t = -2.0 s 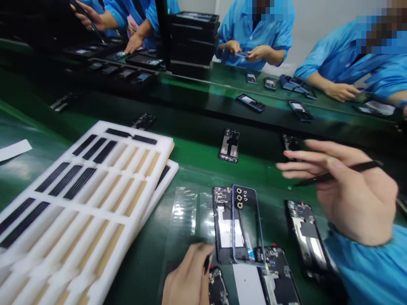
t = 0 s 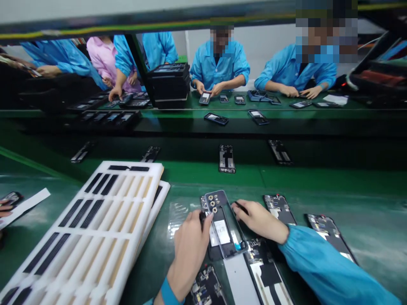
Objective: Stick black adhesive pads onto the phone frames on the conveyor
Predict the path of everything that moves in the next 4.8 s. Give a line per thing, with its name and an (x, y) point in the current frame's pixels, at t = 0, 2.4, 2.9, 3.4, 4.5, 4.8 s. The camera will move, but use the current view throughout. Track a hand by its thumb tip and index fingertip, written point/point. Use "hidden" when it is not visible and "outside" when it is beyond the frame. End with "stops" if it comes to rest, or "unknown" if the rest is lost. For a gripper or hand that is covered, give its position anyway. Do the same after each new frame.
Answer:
black tweezers: (240, 207) hidden hidden (235, 181) (225, 302) (243, 219)
black and silver phone frame: (226, 158) (197, 201) (169, 219) stops
black and silver phone frame: (280, 152) (280, 152) (248, 160) (222, 183) hidden hidden
left hand: (206, 215)/(203, 216) (183, 229)/(181, 231) (149, 251)/(152, 240) (158, 277)/(166, 254) unknown
right hand: (234, 205)/(236, 213) (202, 201)/(202, 202) (247, 159)/(249, 157) (227, 185)/(228, 183) (206, 270)/(206, 288) (249, 201)/(240, 214)

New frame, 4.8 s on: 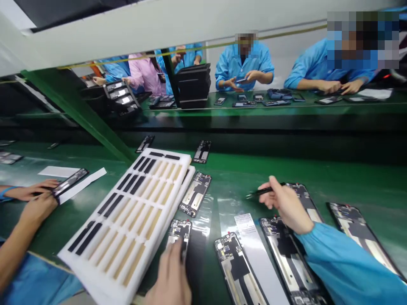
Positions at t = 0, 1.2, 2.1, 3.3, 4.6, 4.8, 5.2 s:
black tweezers: (262, 191) (249, 216) (230, 234) (253, 190) (253, 188) (262, 192) (263, 202)
black flex cable: hidden (209, 228) (219, 237) hidden (222, 200) (230, 207) (236, 214)
right hand: (268, 175)/(259, 190) (247, 212)/(235, 222) (250, 230)/(243, 225) (251, 184)/(247, 192) (249, 181)/(244, 188) (260, 184)/(249, 192) (259, 195)/(247, 203)

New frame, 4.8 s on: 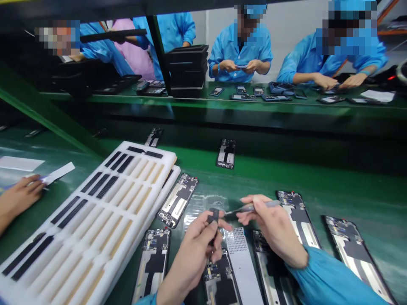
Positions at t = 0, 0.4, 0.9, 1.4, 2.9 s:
black tweezers: (253, 208) (253, 225) (260, 246) (270, 252) (291, 233)
black flex cable: (214, 224) (220, 238) (221, 244) hidden (247, 296)
left hand: (217, 219)/(223, 217) (227, 234)/(236, 232) (223, 238)/(235, 233) (221, 278)/(237, 256) outside/(255, 280)
right hand: (252, 198)/(238, 205) (250, 216)/(235, 223) (261, 237)/(246, 232) (264, 252)/(254, 252) (285, 227)/(278, 245)

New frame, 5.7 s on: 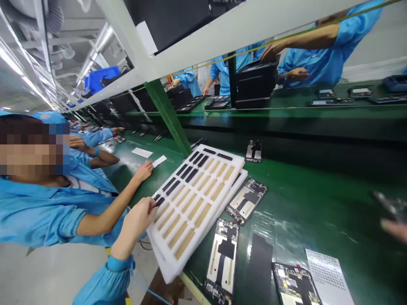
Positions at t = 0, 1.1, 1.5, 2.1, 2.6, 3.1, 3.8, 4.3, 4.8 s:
black tweezers: hidden (297, 235) (295, 238) (349, 265) (337, 264) (340, 239) (342, 215) (347, 215) (375, 235)
bunch of black flex cables: (158, 202) (218, 234) (258, 256) (269, 258) (273, 263) (258, 238) (273, 226) (281, 220) (302, 229)

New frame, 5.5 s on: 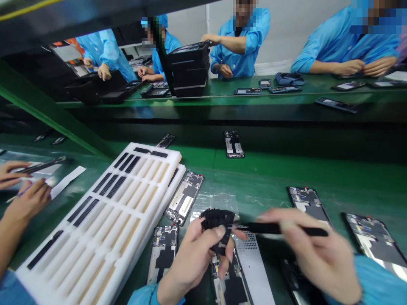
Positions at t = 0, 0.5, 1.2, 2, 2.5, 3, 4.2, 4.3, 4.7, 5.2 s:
black tweezers: (280, 229) (280, 249) (277, 245) (333, 261) (326, 263) outside hidden hidden hidden hidden
bunch of black flex cables: (218, 227) hidden hidden outside outside outside hidden hidden hidden (198, 265)
black and silver phone frame: (299, 285) (299, 285) (299, 285) (299, 285) outside outside (291, 225) (247, 168) (224, 149) (224, 149)
black and silver phone frame: (233, 144) (233, 144) (233, 144) (233, 144) (233, 144) (233, 144) (233, 144) (233, 144) (278, 148) (293, 274)
left hand: (222, 224)/(235, 232) (219, 289)/(242, 256) (216, 293)/(242, 254) outside/(267, 301) unknown
right hand: (286, 215)/(266, 214) (279, 246)/(268, 249) (269, 241)/(261, 249) (332, 253)/(309, 261) (327, 259)/(307, 262) outside (288, 209)/(295, 219) (256, 159)/(255, 161) (264, 138)/(269, 146) (281, 236)/(272, 244)

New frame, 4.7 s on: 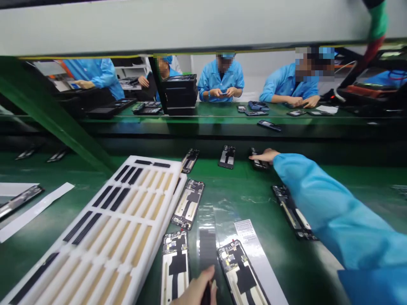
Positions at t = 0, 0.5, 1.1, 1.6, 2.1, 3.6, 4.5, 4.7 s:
black tweezers: hidden hidden (226, 224) (243, 238) (259, 251) (241, 193) (244, 192) (258, 199)
bunch of black flex cables: hidden (212, 265) (210, 264) (209, 264) (214, 267) hidden hidden (220, 217)
black and silver phone frame: (259, 158) (288, 259) (273, 235) stops
right hand: (252, 148)/(256, 154) (276, 217)/(270, 230) (222, 218)/(220, 224) (241, 230)/(233, 237) (254, 244)/(242, 244) (239, 186)/(237, 194) (242, 187)/(238, 195) (255, 195)/(250, 208)

